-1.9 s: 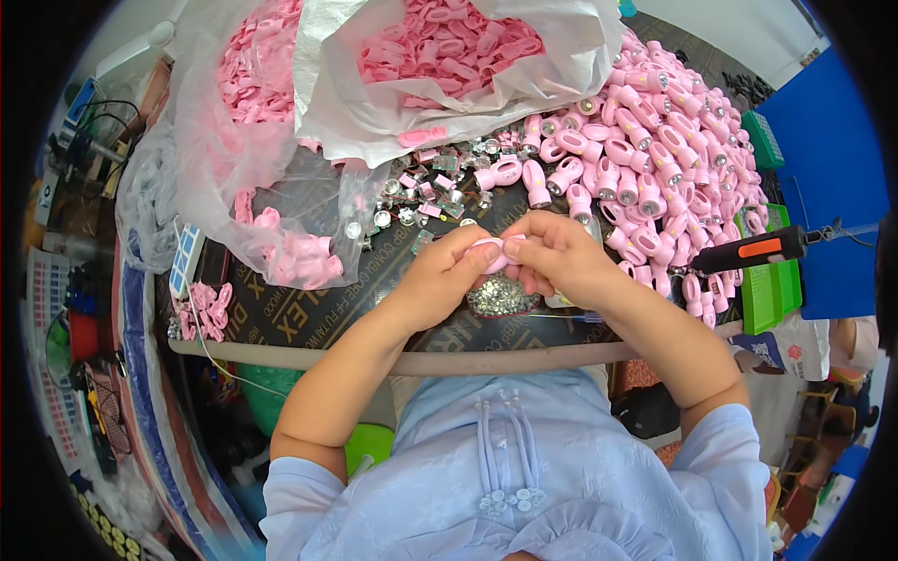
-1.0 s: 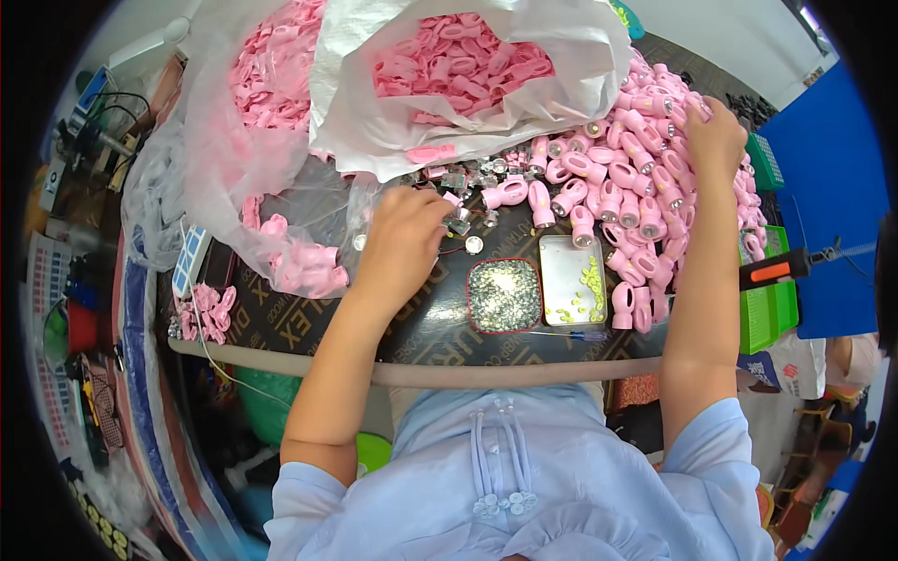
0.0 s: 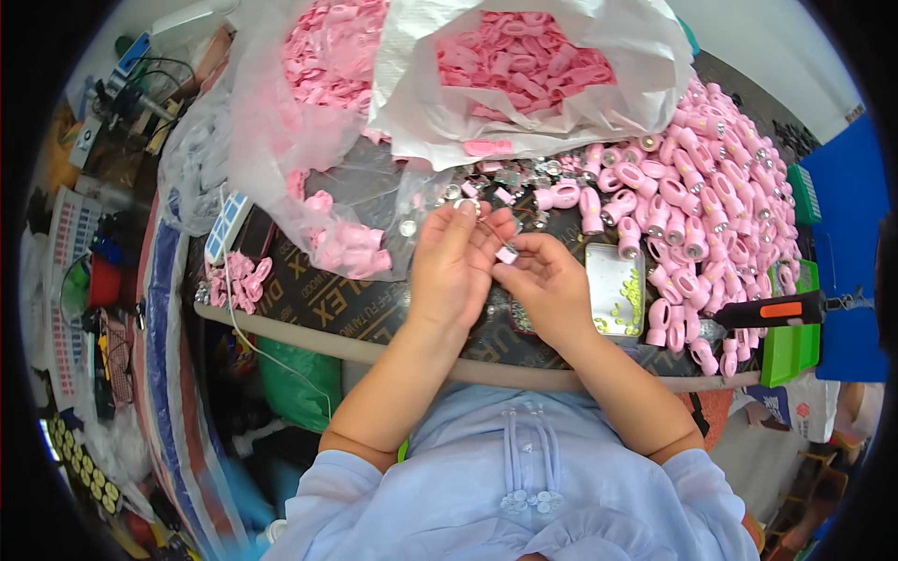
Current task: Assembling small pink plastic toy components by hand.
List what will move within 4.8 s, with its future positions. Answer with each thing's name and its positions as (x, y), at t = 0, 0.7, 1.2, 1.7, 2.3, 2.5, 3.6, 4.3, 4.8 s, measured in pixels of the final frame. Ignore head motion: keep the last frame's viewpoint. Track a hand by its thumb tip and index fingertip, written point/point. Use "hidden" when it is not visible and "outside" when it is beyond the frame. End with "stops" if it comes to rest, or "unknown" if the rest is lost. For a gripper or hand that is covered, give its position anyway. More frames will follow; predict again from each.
LED circuit module with reflector: (505, 254) (525, 260) (525, 255) (522, 269) (515, 278) (513, 278) (518, 279) (529, 281) (531, 281)
pink plastic lower shell half: hidden (327, 199) (418, 225) (492, 266) (498, 277) (499, 276) (513, 283) (522, 284) (524, 282)
left hand: (467, 205)/(467, 207) (327, 209)/(325, 195) (413, 217)/(419, 199) (494, 283)/(499, 243) (498, 285)/(497, 255) (497, 283)/(497, 258) (498, 275)/(504, 261) stops
right hand: (501, 267)/(506, 243) (538, 261)/(525, 255) (527, 262)/(516, 250) (534, 270)/(519, 259) (520, 292)/(520, 270) (524, 293)/(519, 270) (531, 287)/(520, 266) (524, 300)/(526, 263) (528, 296)/(533, 267)

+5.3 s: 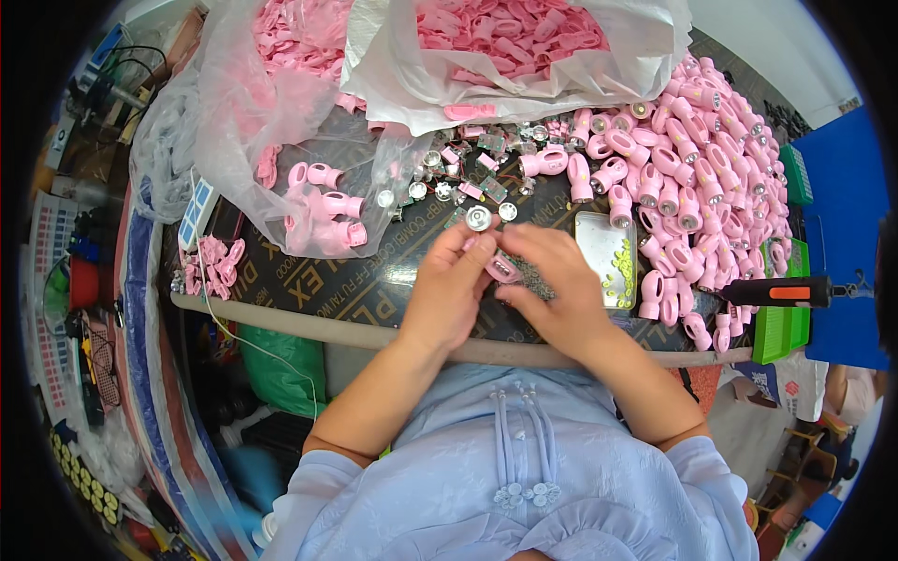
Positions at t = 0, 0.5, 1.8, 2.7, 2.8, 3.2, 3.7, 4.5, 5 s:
LED circuit module with reflector: (500, 265) (505, 250) (500, 247) (496, 244) (501, 245) (505, 244) (522, 247) (521, 242) (519, 226)
pink plastic lower shell half: (495, 262) (479, 269) (480, 255) (477, 251) (481, 251) (493, 256) (514, 257) (510, 253) (504, 235)
left hand: (487, 239)/(496, 223) (488, 259)/(504, 234) (494, 258)/(494, 245) (497, 255)/(496, 233) (501, 252)/(499, 232) (493, 241)/(504, 226) (514, 245)/(525, 236) (509, 244)/(520, 234) (494, 230)/(506, 217)
right hand: (515, 279)/(514, 242) (531, 258)/(532, 248) (513, 257)/(517, 251) (630, 252)/(632, 253) (624, 254)/(626, 252) (610, 247)/(606, 240) (534, 268)/(534, 261) (531, 268)/(529, 257) (535, 258)/(522, 241)

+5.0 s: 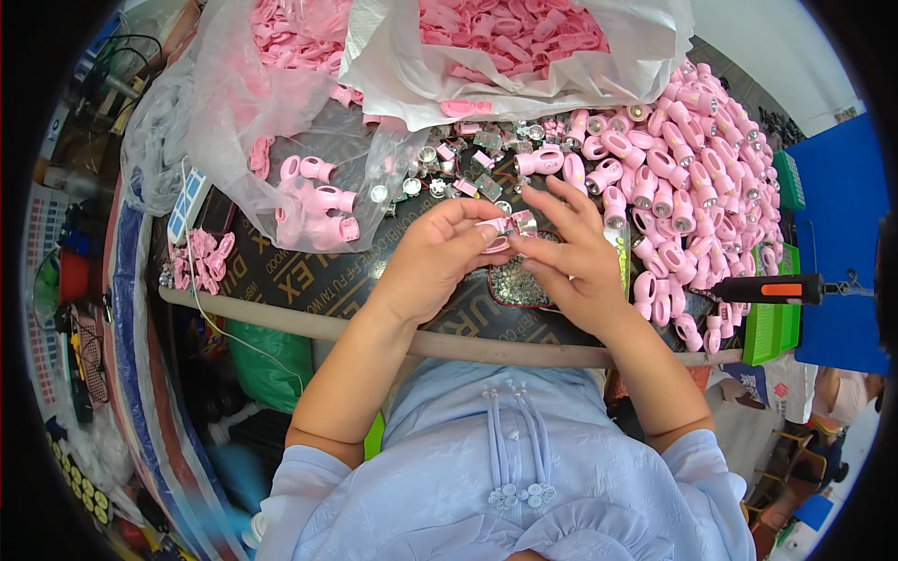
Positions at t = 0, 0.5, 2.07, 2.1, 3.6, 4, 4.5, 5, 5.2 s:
LED circuit module with reflector: (516, 224) (493, 221) (442, 243) (440, 243) hidden hidden hidden hidden hidden
pink plastic lower shell half: (501, 233) (477, 225) (424, 249) (422, 249) (479, 257) (483, 254) (493, 258) (549, 249) (556, 253)
small yellow-green switch button: (507, 247) (485, 239) (433, 261) (431, 260) (488, 259) (493, 255) (503, 259) (561, 249) (567, 252)
pink plastic upper shell half: hidden hidden (497, 94) (483, 112) (479, 241) (484, 238) (494, 245) (551, 235) (558, 239)
left hand: (491, 227)/(503, 215) (474, 239)/(481, 210) (429, 274)/(421, 232) (428, 273)/(420, 231) (464, 262)/(468, 212) (445, 246)/(464, 211) (456, 246)/(472, 218) (529, 287)/(536, 270) (535, 288)/(542, 273)
right hand: (531, 257)/(519, 240) (542, 62)/(532, 56) (507, 102)/(496, 84) (505, 119)/(493, 102) (504, 274)/(492, 227) (505, 270)/(494, 219) (506, 270)/(495, 225) (556, 265)/(557, 217) (562, 267)/(566, 219)

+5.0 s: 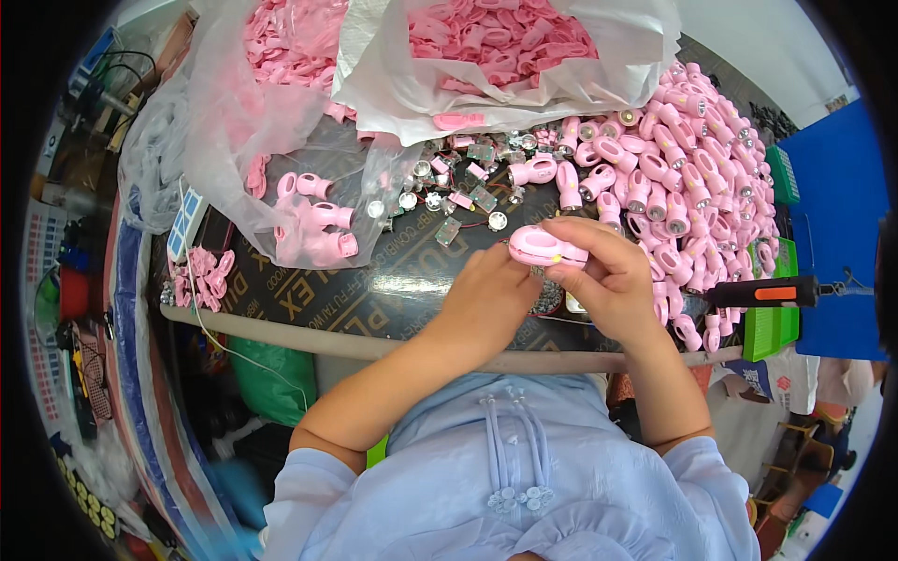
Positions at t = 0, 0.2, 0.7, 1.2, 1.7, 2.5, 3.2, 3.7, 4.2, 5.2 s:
pink plastic lower shell half: (544, 258) (551, 262) (555, 257) (560, 258) (560, 260) (563, 261) (539, 252) (527, 239) (520, 262) (536, 262)
pink plastic upper shell half: (546, 244) (553, 248) (557, 244) (563, 245) (564, 247) (565, 250) (539, 243) (528, 230) (521, 253) (537, 255)
left hand: (527, 295)/(533, 278) (532, 296)/(539, 282) (522, 295)/(529, 285) (505, 248)/(510, 236) (516, 253)/(520, 239) (538, 258)/(547, 216) (532, 234)/(531, 248) (521, 247)/(525, 205) (511, 261)/(522, 234) (515, 256)/(519, 241)
right hand: (551, 273)/(551, 226) (558, 275)/(560, 228) (563, 274)/(563, 226) (569, 274)/(569, 227) (568, 274)/(567, 228) (573, 268)/(576, 229) (552, 229)/(545, 237) (546, 254)/(543, 219) (534, 275)/(531, 241) (536, 274)/(541, 239)

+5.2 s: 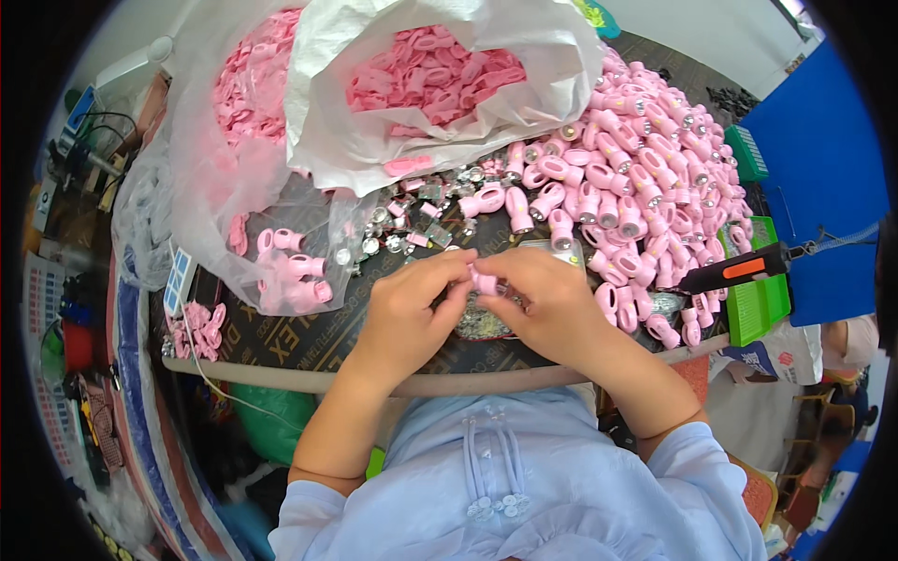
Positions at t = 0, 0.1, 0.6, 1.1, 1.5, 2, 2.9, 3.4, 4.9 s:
pink plastic upper shell half: (483, 280) (478, 290) (682, 146) hidden hidden hidden hidden hidden hidden
LED circuit module with reflector: hidden hidden hidden hidden (429, 217) (411, 262) (445, 228) (454, 228) (445, 290)
pink plastic lower shell half: hidden hidden hidden hidden (285, 240) (285, 240) (295, 240) (386, 279) (430, 294)
left hand: (464, 285)/(464, 270) (460, 287)/(461, 272) (384, 248)/(383, 234) (435, 243)/(442, 227) (420, 236)/(423, 224) (396, 268)/(395, 258) (289, 240)/(294, 230) (385, 285)/(385, 249) (432, 299)/(427, 276)
right hand: (485, 299)/(483, 265) (483, 303)/(479, 273) (677, 140)/(684, 133) (643, 148)/(655, 125) (470, 256)/(461, 216) (435, 295)/(429, 280) (455, 234)/(447, 215) (455, 239)/(457, 219) (456, 297)/(452, 280)

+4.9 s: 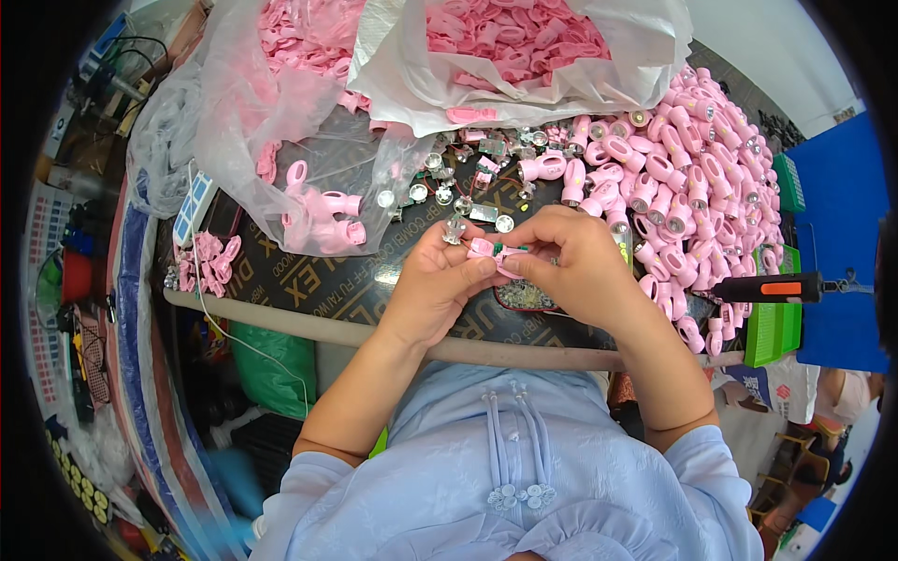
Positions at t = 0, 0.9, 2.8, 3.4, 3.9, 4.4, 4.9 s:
LED circuit module with reflector: (501, 251) (512, 259) (496, 245) (493, 248) (502, 250) (520, 254) hidden
pink plastic lower shell half: (487, 252) (501, 259) (484, 254) (478, 260) (485, 255) (510, 261) (504, 257)
left hand: (486, 258)/(481, 233) (492, 264)/(480, 239) (492, 264)/(494, 229) (501, 262)/(498, 237) (496, 255)/(495, 234) (508, 252)/(526, 238) (511, 256)/(517, 245)
right hand: (512, 261)/(510, 241) (517, 276)/(518, 244) (506, 256)/(507, 247) (514, 260)/(505, 245) (623, 289)/(619, 285) (596, 280)/(595, 270) (536, 282)/(535, 270)

